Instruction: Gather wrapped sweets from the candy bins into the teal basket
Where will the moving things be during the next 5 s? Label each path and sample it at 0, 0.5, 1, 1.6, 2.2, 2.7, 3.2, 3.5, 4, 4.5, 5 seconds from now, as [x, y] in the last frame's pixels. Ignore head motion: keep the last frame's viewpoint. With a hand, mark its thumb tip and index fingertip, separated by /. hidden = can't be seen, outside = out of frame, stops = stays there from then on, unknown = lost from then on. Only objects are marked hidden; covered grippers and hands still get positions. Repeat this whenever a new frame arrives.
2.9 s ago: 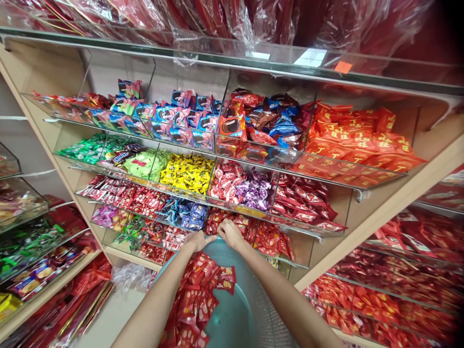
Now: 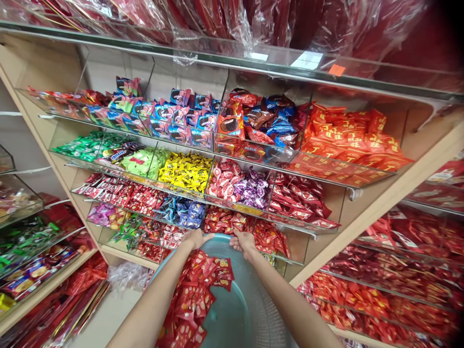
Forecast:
red wrapped sweet: hidden hidden [231, 247] [222, 259] [223, 259] [223, 260] [223, 260] hidden hidden hidden hidden
red wrapped sweet: hidden hidden hidden hidden hidden hidden [234, 225] [220, 250] [220, 256] stops
right hand: [233, 229]/[234, 235] [235, 230]/[235, 232] [237, 247]/[241, 253] [230, 253]/[231, 256] [241, 228]/[239, 226] [241, 222]/[238, 217] [237, 232]/[235, 216] [225, 257]/[221, 244] [223, 262]/[221, 251] [230, 229]/[230, 226] [234, 224]/[232, 226]

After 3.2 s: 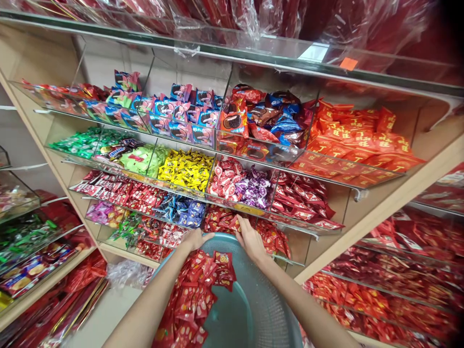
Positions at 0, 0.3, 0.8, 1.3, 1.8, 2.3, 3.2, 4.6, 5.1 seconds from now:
red wrapped sweet: [235, 225] [221, 250] [220, 257] [223, 257] [223, 257] hidden hidden hidden hidden
right hand: [238, 232]/[236, 215] [226, 257]/[221, 244] [224, 262]/[222, 251] [230, 228]/[231, 225] [234, 223]/[232, 225] [230, 248]/[232, 250] [234, 231]/[233, 231] [227, 244]/[227, 250] [231, 229]/[230, 229]

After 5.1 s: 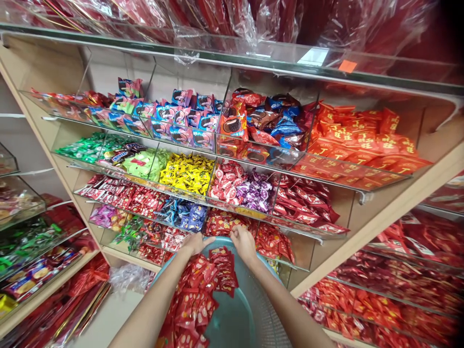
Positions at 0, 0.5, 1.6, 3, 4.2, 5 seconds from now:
teal plastic basket: [224, 304] [224, 301] [224, 303] [224, 313] stops
right hand: [233, 233]/[232, 234] [225, 236]/[222, 223] [217, 237]/[220, 229] [236, 309]/[231, 290] unknown

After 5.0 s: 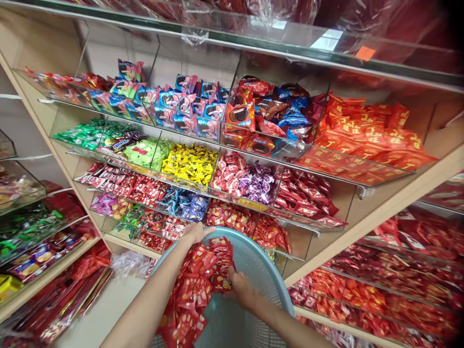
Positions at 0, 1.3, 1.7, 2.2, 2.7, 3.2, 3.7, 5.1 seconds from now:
right hand: [228, 297]/[227, 274] [235, 223]/[243, 213] [240, 222]/[241, 216] unknown

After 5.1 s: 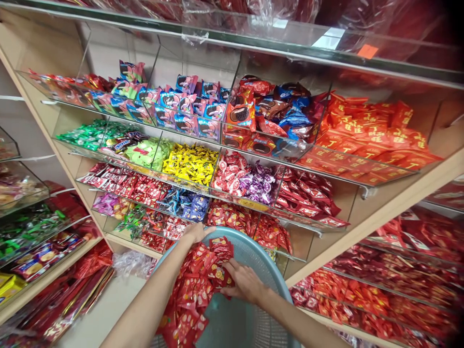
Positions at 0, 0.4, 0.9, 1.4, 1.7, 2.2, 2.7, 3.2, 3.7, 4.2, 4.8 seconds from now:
red wrapped sweet: hidden hidden hidden hidden hidden hidden [239, 252] [238, 274] [231, 266] [223, 272] [222, 274]
right hand: [224, 294]/[221, 265] [225, 285]/[219, 261] [225, 285]/[219, 267] [232, 229]/[229, 226] [234, 221]/[227, 219] [239, 219]/[232, 217] [240, 262]/[239, 250] [231, 282]/[236, 278] [232, 276]/[232, 265] [223, 283]/[219, 263] [225, 282]/[220, 267]

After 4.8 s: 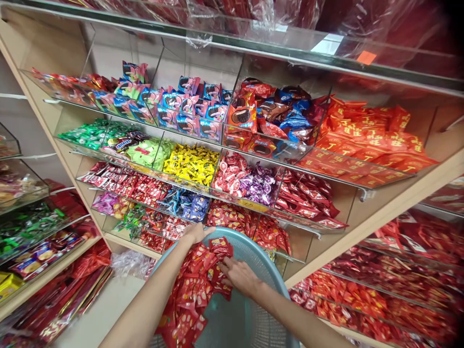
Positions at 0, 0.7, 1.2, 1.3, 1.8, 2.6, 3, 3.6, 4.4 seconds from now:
red wrapped sweet: [221, 275] [222, 274] [223, 274] [228, 273] [240, 296] [236, 287] [231, 287] [238, 278] [230, 283]
right hand: [224, 282]/[220, 267] [227, 283]/[220, 262] [227, 285]/[221, 268] [232, 283]/[225, 264] [248, 292]/[237, 286] [242, 284]/[239, 276] [227, 285]/[220, 271] [240, 279]/[237, 263] [230, 278]/[229, 273]

